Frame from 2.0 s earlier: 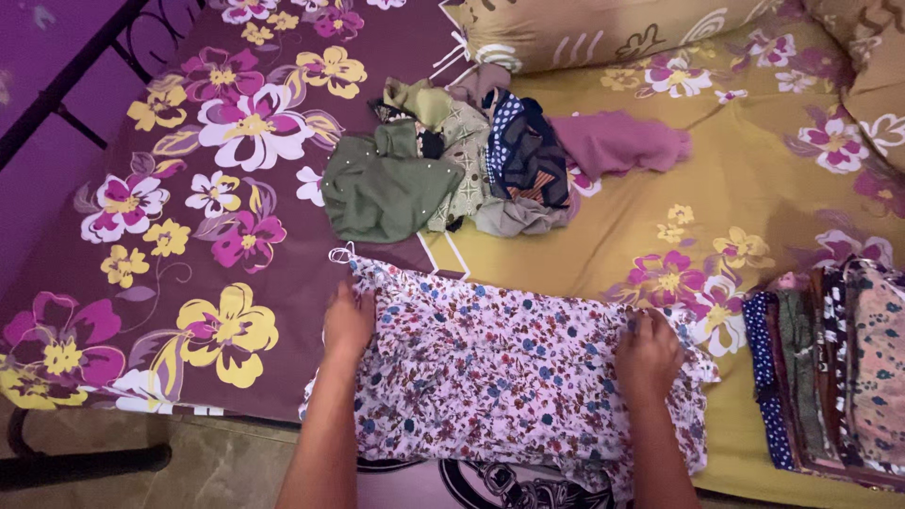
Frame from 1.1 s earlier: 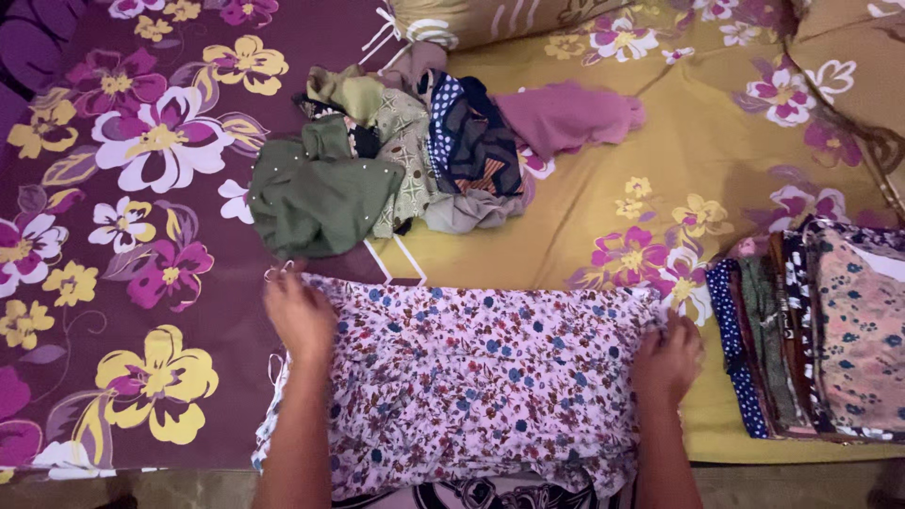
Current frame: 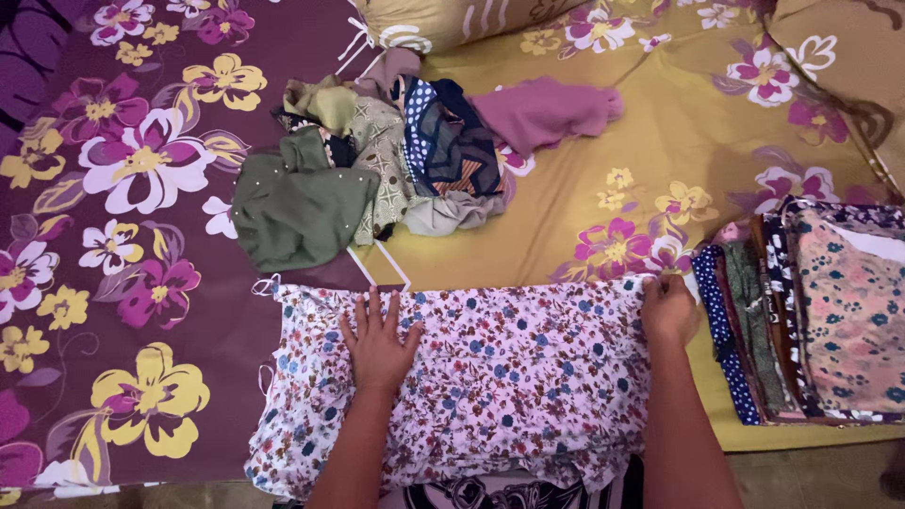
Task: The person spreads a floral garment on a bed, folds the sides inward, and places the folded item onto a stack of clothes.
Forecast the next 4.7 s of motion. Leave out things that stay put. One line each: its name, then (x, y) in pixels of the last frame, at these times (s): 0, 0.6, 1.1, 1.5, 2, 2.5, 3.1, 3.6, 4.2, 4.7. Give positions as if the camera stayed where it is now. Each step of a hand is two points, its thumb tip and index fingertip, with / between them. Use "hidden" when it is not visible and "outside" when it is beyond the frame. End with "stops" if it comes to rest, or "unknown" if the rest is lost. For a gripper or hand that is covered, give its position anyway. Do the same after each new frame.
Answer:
left hand: (419, 325)/(394, 292) (418, 324)/(393, 291) (417, 323)/(393, 291) (454, 324)/(440, 292) (528, 359)/(513, 315) (533, 362)/(515, 315) (533, 363)/(513, 315) (533, 362)/(514, 315) (486, 315)/(475, 290) (423, 296)/(419, 288)
right hand: (647, 279)/(661, 283) (642, 285)/(651, 277) (647, 306)/(670, 292) (653, 310)/(667, 291) (639, 347)/(664, 342) (650, 333)/(662, 312) (636, 339)/(638, 287) (633, 303)/(629, 295) (633, 304)/(630, 271) (647, 313)/(640, 273)

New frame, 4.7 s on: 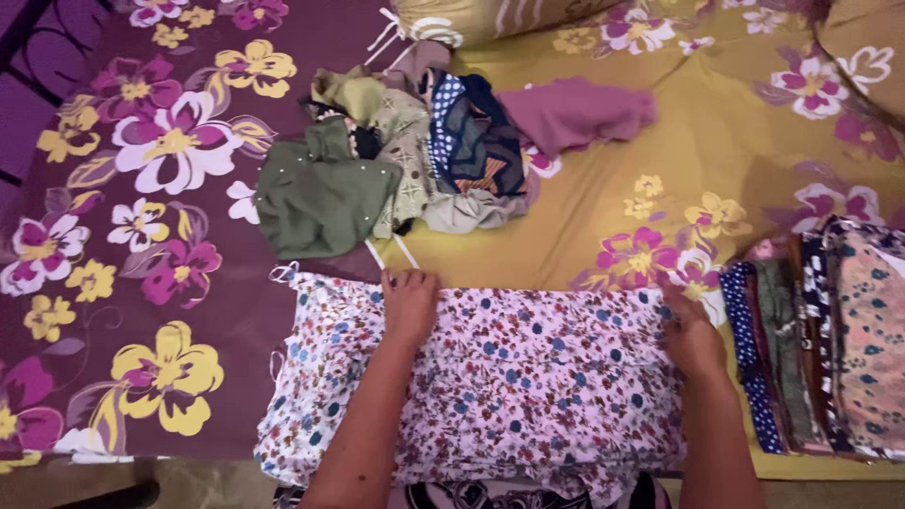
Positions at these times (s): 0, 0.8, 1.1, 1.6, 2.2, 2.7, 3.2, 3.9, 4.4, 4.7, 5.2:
left hand: (436, 291)/(432, 283) (330, 321)/(340, 299) (330, 323)/(338, 294) (325, 322)/(338, 300) (344, 317)/(345, 304) (332, 297)/(331, 296) (344, 292)/(344, 288) (328, 276)/(326, 266) (323, 283)/(317, 273) (371, 312)/(364, 286) (392, 319)/(377, 287)
right hand: (667, 325)/(663, 282) (375, 410)/(373, 376) (359, 422)/(362, 403) (474, 352)/(475, 351) (457, 384)/(463, 350) (479, 375)/(479, 358) (511, 322)/(507, 327) (523, 310)/(528, 309) (409, 386)/(407, 364) (422, 386)/(415, 377) (435, 360)/(436, 339)

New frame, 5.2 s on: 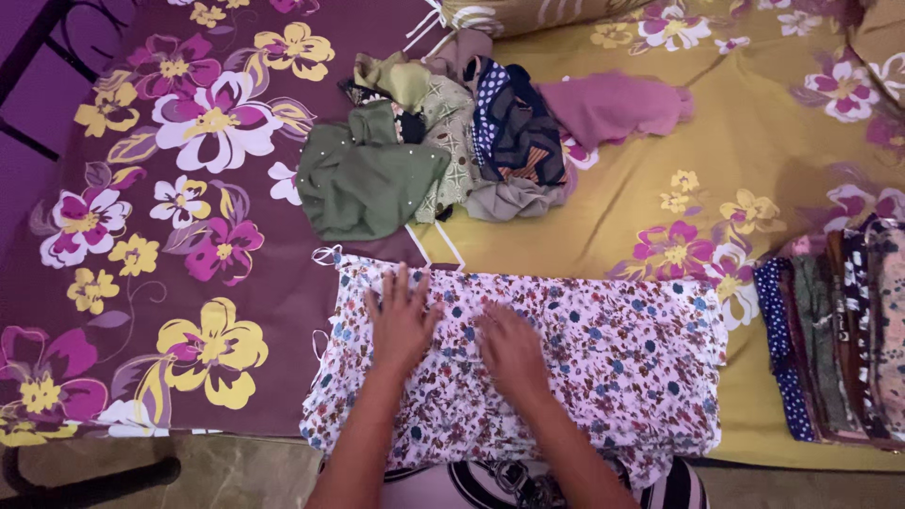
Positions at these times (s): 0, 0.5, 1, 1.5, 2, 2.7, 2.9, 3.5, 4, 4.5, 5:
white floral garment: (515, 368) (517, 365) (514, 364) (518, 367) (520, 377) (522, 366) (522, 358) (522, 352) (521, 353) (528, 350) (519, 345)
left hand: (436, 301)/(420, 270) (476, 319)/(460, 285) (484, 369)/(467, 322) (448, 462)/(450, 413) (430, 450)/(430, 434) (418, 356)/(413, 345) (426, 333)/(422, 319) (496, 353)/(497, 334) (533, 372)/(525, 353) (544, 360)/(540, 344) (530, 353)/(534, 344)
right hand: (480, 342)/(480, 322) (553, 313)/(572, 281) (532, 344)/(540, 321) (559, 466)/(563, 391) (571, 465)/(558, 396) (627, 395)/(632, 375) (616, 367)/(625, 344) (654, 391)/(651, 368) (661, 410)/(660, 400) (724, 364)/(729, 363) (723, 372)/(735, 371)

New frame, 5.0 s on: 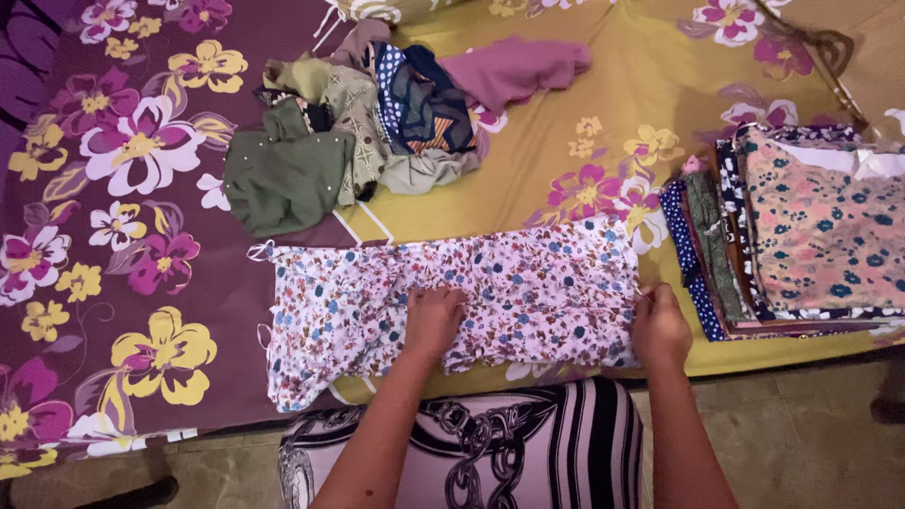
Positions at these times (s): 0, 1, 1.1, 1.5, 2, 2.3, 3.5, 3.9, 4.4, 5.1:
left hand: (462, 308)/(465, 299) (305, 370)/(300, 344) (293, 360)/(288, 347) (277, 344)/(282, 344) (262, 372)/(268, 360) (267, 375)/(271, 371) (324, 371)/(319, 347) (285, 367)/(295, 356) (340, 336)/(346, 323) (391, 309)/(373, 288)
right hand: (641, 297)/(651, 294) (415, 278)/(403, 259) (417, 274)/(407, 253) (429, 271)/(427, 261) (431, 280)/(432, 272) (435, 300)/(436, 289) (486, 309)/(478, 301) (499, 312)/(486, 312) (408, 294)/(410, 269) (573, 279)/(570, 267)

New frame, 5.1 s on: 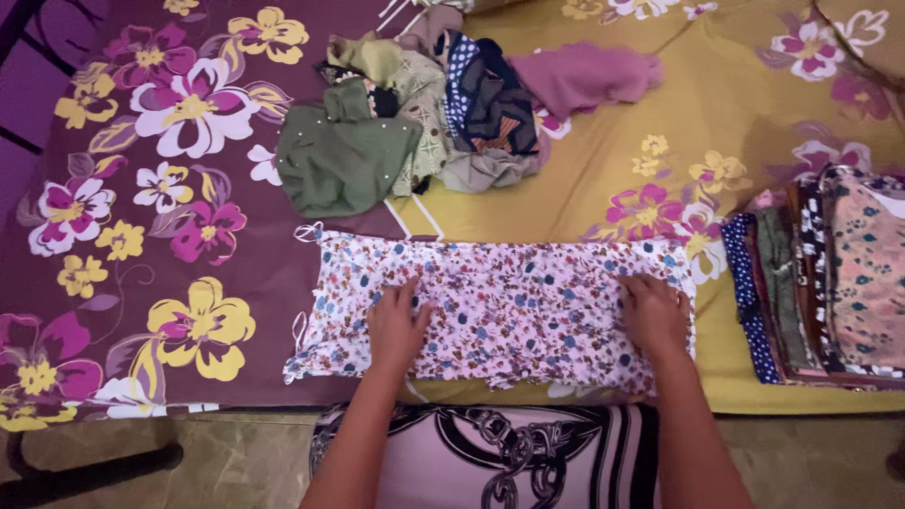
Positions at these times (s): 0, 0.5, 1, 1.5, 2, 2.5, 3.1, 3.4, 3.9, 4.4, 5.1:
white floral garment: (498, 311) (497, 310) (498, 310) (499, 310) (499, 310) (499, 310) (499, 310) (491, 310) (490, 312) (460, 311) (456, 315)
left hand: (433, 305)/(415, 281) (433, 313)/(418, 299) (430, 307)/(412, 287) (434, 313)/(430, 283) (457, 342)/(441, 292) (539, 343)/(527, 297) (559, 354)/(545, 296) (603, 365)/(592, 309) (620, 342)/(596, 292) (541, 284)/(566, 290) (561, 324)/(532, 268)
right hand: (625, 294)/(622, 280) (628, 317)/(636, 309) (634, 294)/(639, 275) (520, 307)/(515, 294) (533, 331)/(520, 293) (556, 327)/(563, 288) (659, 298)/(697, 279) (646, 297)/(672, 306) (652, 286)/(679, 274) (584, 314)/(581, 285) (573, 295)/(582, 266)

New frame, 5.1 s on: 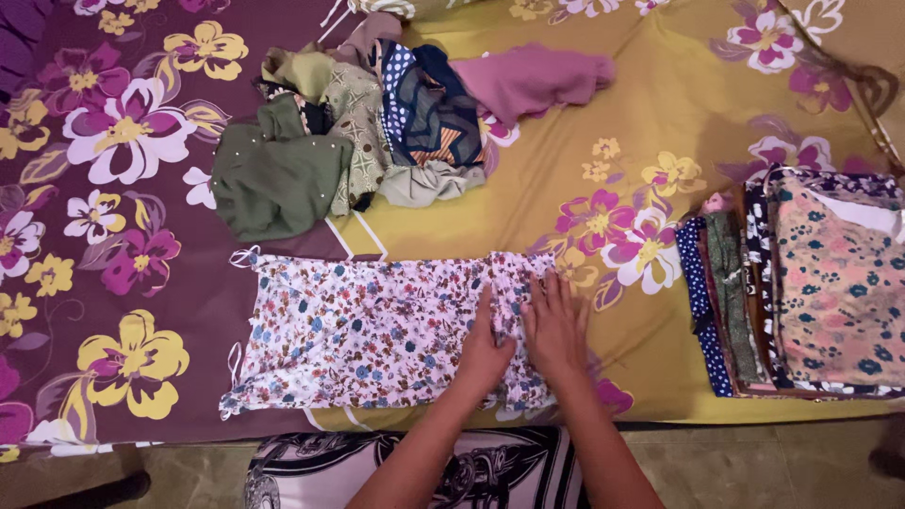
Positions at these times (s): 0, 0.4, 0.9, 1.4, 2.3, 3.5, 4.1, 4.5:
white floral garment: (402, 334) (402, 334) (402, 331) (357, 324) (345, 333) (397, 360) (389, 360) (382, 361)
left hand: (510, 339)/(481, 281) (515, 334)/(510, 299) (521, 336)/(508, 302) (414, 303)/(414, 287) (287, 345)/(267, 325) (315, 315)/(310, 318) (309, 311)/(294, 306) (418, 313)/(406, 309)
right hand: (526, 307)/(536, 277) (525, 315)/(533, 280) (539, 362)/(567, 321) (394, 376)/(392, 333) (383, 278)/(387, 256) (427, 282)/(437, 276) (422, 278)/(442, 263) (440, 338)/(453, 326)

